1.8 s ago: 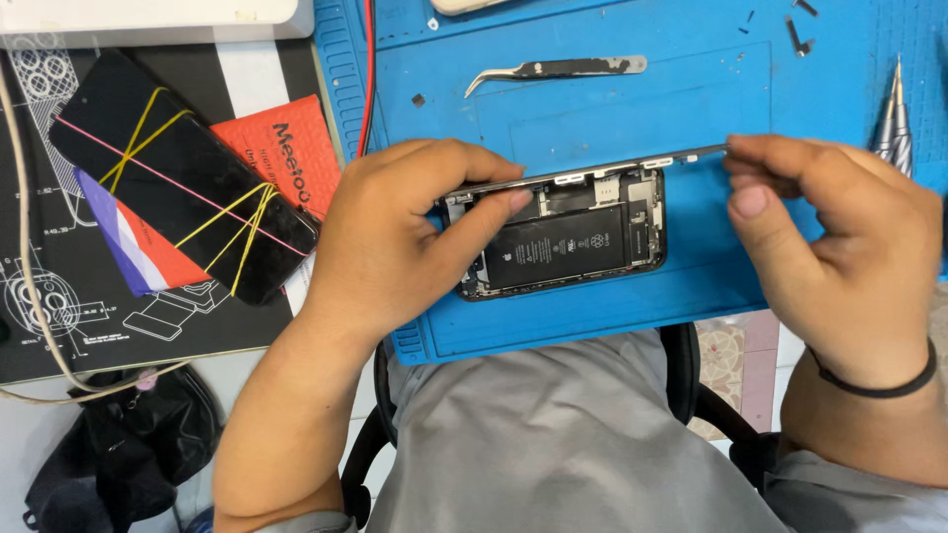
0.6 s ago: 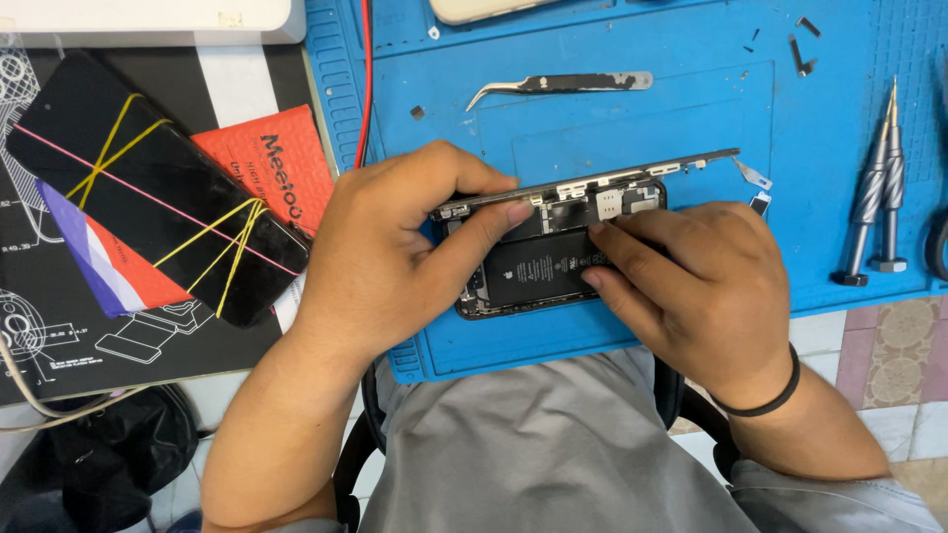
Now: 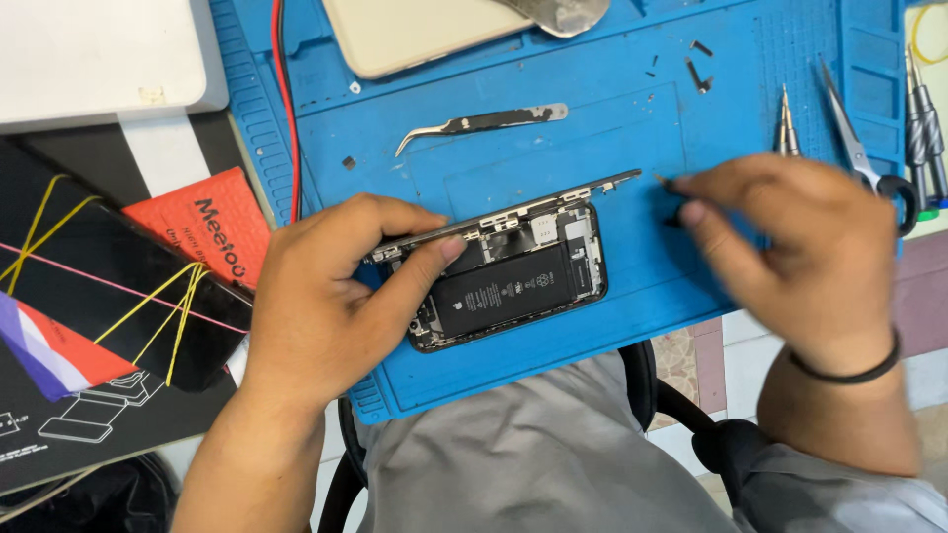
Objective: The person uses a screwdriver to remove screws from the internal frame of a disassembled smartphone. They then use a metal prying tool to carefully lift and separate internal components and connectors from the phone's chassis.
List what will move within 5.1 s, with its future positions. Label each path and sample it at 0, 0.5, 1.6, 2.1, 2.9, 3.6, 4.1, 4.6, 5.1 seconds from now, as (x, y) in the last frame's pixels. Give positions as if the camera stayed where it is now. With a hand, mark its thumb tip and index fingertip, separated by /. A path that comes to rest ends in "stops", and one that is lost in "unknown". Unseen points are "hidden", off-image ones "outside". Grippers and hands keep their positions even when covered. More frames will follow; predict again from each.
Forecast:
opened smartphone with display panel: (504, 264) (514, 265) (484, 262) (482, 237) (480, 238) (489, 230) (498, 225) (497, 223) (478, 232)
small black metal cover plate: (674, 219) (674, 219) (666, 249) hidden hidden hidden hidden hidden hidden
left hand: (451, 245)/(437, 230) (444, 253)/(437, 228) (444, 250)/(437, 220) (448, 237)/(440, 206) (444, 238)/(437, 208) (446, 234)/(439, 208) (446, 247)/(442, 214) (451, 255)/(444, 218) (446, 259)/(438, 225)
right hand: (689, 207)/(697, 193) (741, 46)/(733, 29) (674, 256)/(684, 233) (501, 292)/(469, 278) (482, 285)/(476, 260) (471, 287)/(464, 265) (469, 282)/(470, 256) (479, 293)/(480, 261) (485, 292)/(492, 277)

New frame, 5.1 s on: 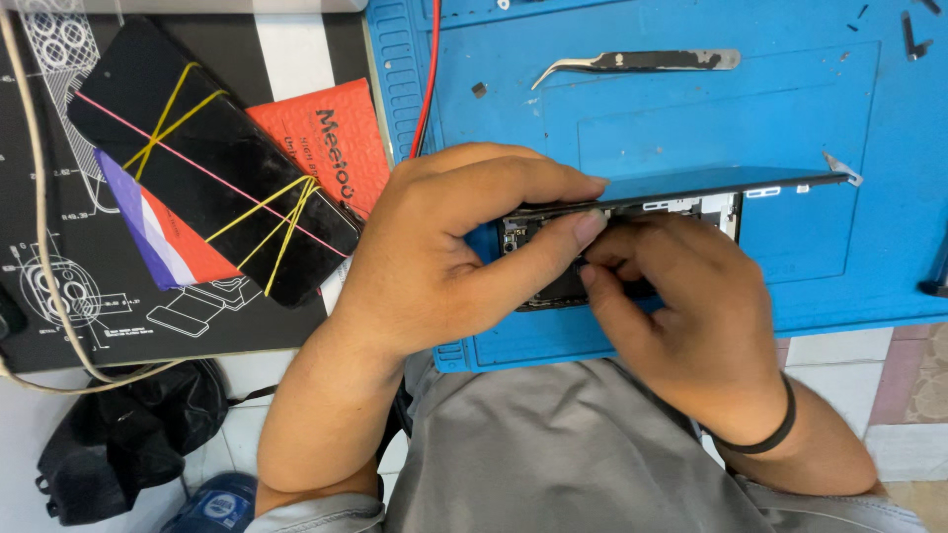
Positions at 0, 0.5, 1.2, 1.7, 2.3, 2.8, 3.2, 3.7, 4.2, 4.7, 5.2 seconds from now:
opened smartphone with display panel: (637, 207) (612, 213) (609, 218) (598, 218) (619, 207) (626, 208) (626, 210) (634, 211) (622, 215) (620, 216) (645, 211)
left hand: (586, 232)/(587, 190) (579, 233)/(578, 191) (583, 245)/(582, 206) (570, 239)/(577, 200) (576, 234)/(578, 200) (566, 237)/(574, 196) (573, 233)/(578, 199) stops
right hand: (592, 272)/(607, 257) (588, 252)/(596, 237) (562, 255)/(569, 251) (563, 252)/(562, 237) (567, 255)/(569, 256) (559, 265)/(563, 263) (556, 271)/(547, 262) (546, 279)/(551, 263) (546, 282)/(555, 269) (547, 278)/(555, 268) (543, 287)/(550, 258)

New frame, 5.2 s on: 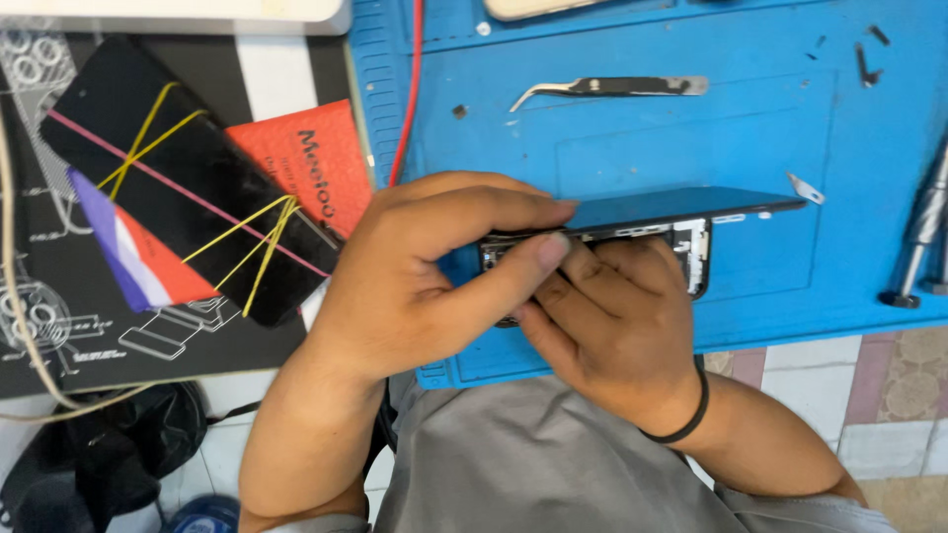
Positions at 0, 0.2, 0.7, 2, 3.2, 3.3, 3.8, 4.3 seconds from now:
opened smartphone with display panel: (615, 228) (644, 226) (648, 252) (660, 246) (673, 237) (675, 237) (681, 238) (686, 236)
silver precision screwdriver: (926, 219) (926, 219) (926, 219) outside (866, 234) (859, 248) (815, 285) (716, 303)
left hand: (548, 252)/(555, 213) (551, 252)/(559, 211) (539, 248)/(549, 193) (537, 247)/(555, 249) (580, 261)/(582, 222) (582, 261)/(584, 223) (592, 257)/(594, 216) (599, 262)/(597, 216)
right hand: (523, 300)/(528, 272) (521, 305)/(533, 261) (861, 357)/(878, 294) outside outside/(943, 235) outside/(922, 247) (906, 292)/(858, 286) (806, 309)/(764, 307)

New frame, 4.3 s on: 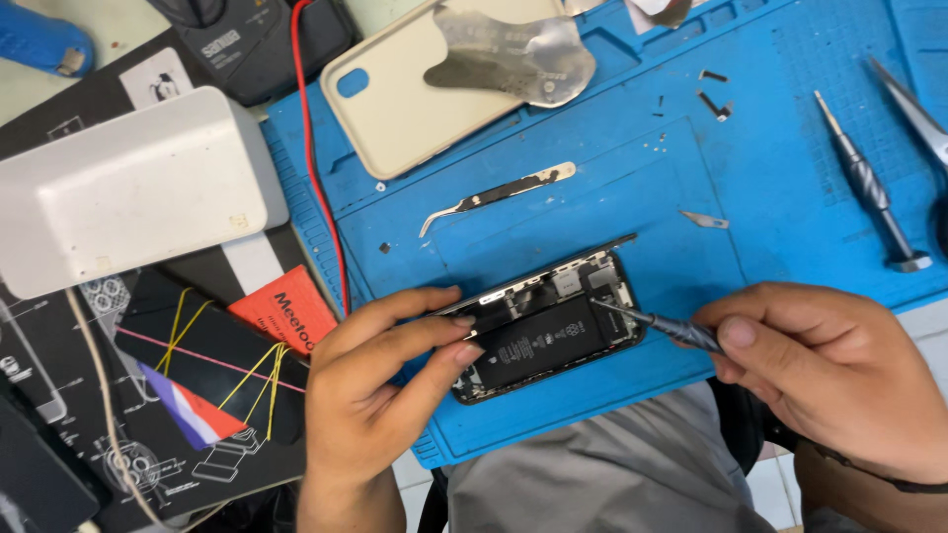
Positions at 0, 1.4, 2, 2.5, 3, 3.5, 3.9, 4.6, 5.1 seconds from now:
opened smartphone with display panel: (536, 314) (493, 334) (497, 335) (496, 335) (494, 338) (463, 369) (455, 370) (421, 391) (427, 383)
silver precision screwdriver: (684, 332) (557, 347) (558, 348) (556, 348) (555, 350) (650, 357) (591, 377) (401, 402) (406, 391)
left hand: (475, 350)/(458, 319) (449, 366)/(445, 338) (450, 369)/(445, 345) (457, 375)/(449, 349) (461, 383)/(446, 347) (419, 363)/(424, 341) (419, 350)/(414, 320) (389, 360)/(411, 328) (405, 376)/(400, 313)
right hand: (739, 326)/(709, 331) (606, 342)/(593, 334) (603, 346)/(593, 333) (600, 351)/(590, 331) (599, 351)/(587, 329) (710, 361)/(689, 330) (699, 400)/(658, 373) (471, 378)/(441, 371) (469, 363)/(443, 352)

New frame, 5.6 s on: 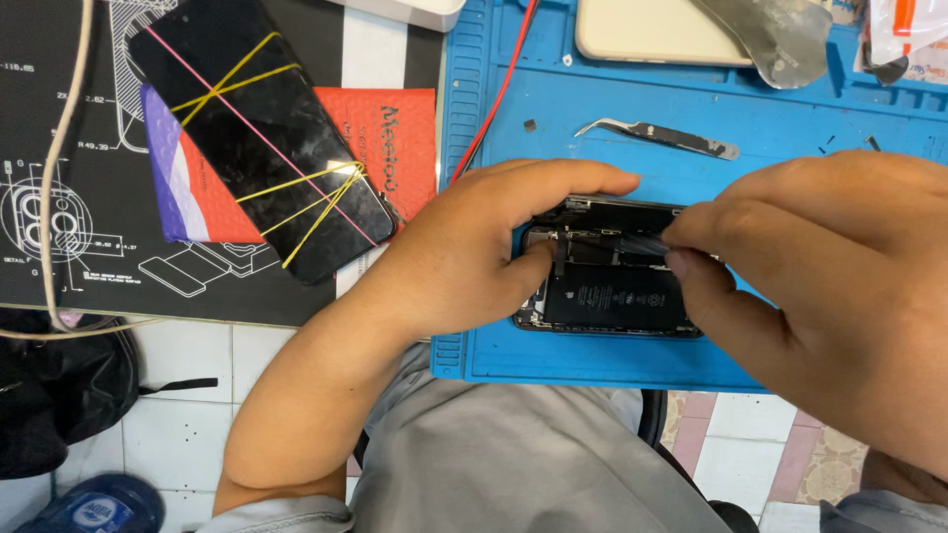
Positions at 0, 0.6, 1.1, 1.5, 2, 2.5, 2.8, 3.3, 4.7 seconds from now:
opened smartphone with display panel: (610, 266) (617, 262) (617, 264) (615, 265) (579, 254) (565, 254) (561, 237) (574, 258) (677, 268)
silver precision screwdriver: (644, 246) (633, 243) (636, 243) (632, 243) hidden hidden hidden hidden (755, 253)
left hand: (534, 251)/(624, 181) (555, 255)/(637, 156) (553, 256)/(635, 156) (554, 256)/(637, 155) (555, 251)/(640, 154) (559, 251)/(646, 151) (570, 257)/(638, 151) (566, 252)/(639, 153) (628, 279)/(627, 248)
right hand: (680, 254)/(684, 234) (674, 257)/(675, 238) (677, 263)/(676, 236) (670, 267)/(667, 235) (664, 292)/(653, 273) (656, 297)/(668, 294) (642, 314)/(615, 285) (682, 304)/(665, 270) (810, 265)/(819, 236)

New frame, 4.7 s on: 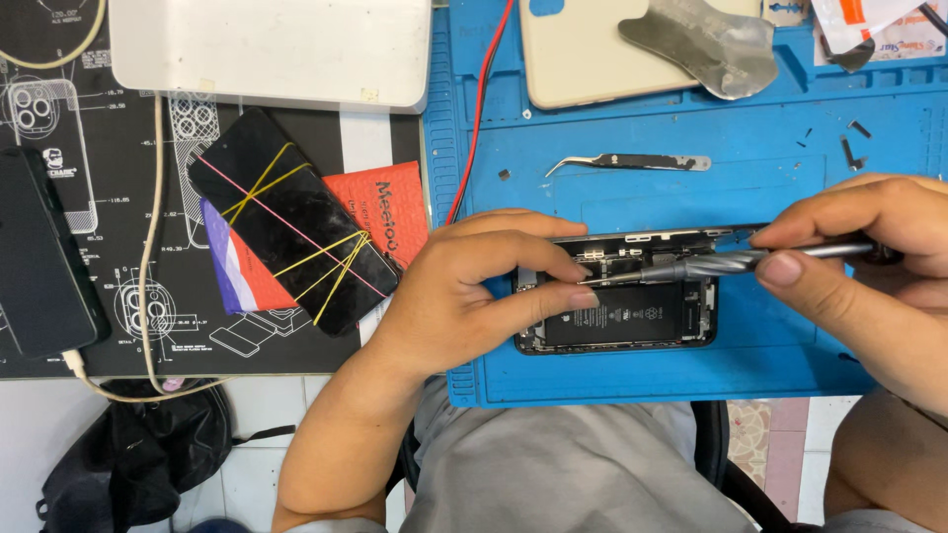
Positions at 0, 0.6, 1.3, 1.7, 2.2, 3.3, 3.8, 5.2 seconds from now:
opened smartphone with display panel: (619, 290) (618, 291) (619, 293) (615, 293) (616, 289) (601, 291) (578, 291) (530, 332)
silver precision screwdriver: (718, 265) (714, 267) (715, 273) (826, 247) (830, 234) (622, 269) (583, 274) hidden
left hand: (580, 305)/(573, 278) (578, 304)/(566, 284) (577, 311)/(566, 273) (516, 290)/(566, 232) (551, 292)/(571, 203) (543, 298)/(572, 193) (535, 295)/(573, 194) (540, 289)/(568, 193)
right hand: (770, 271)/(774, 243) (761, 268)/(767, 240) (762, 275)/(776, 247) (866, 254)/(868, 252) (869, 238)/(861, 240) (649, 280)/(660, 253) (613, 282)/(628, 267) (580, 304)/(597, 295)

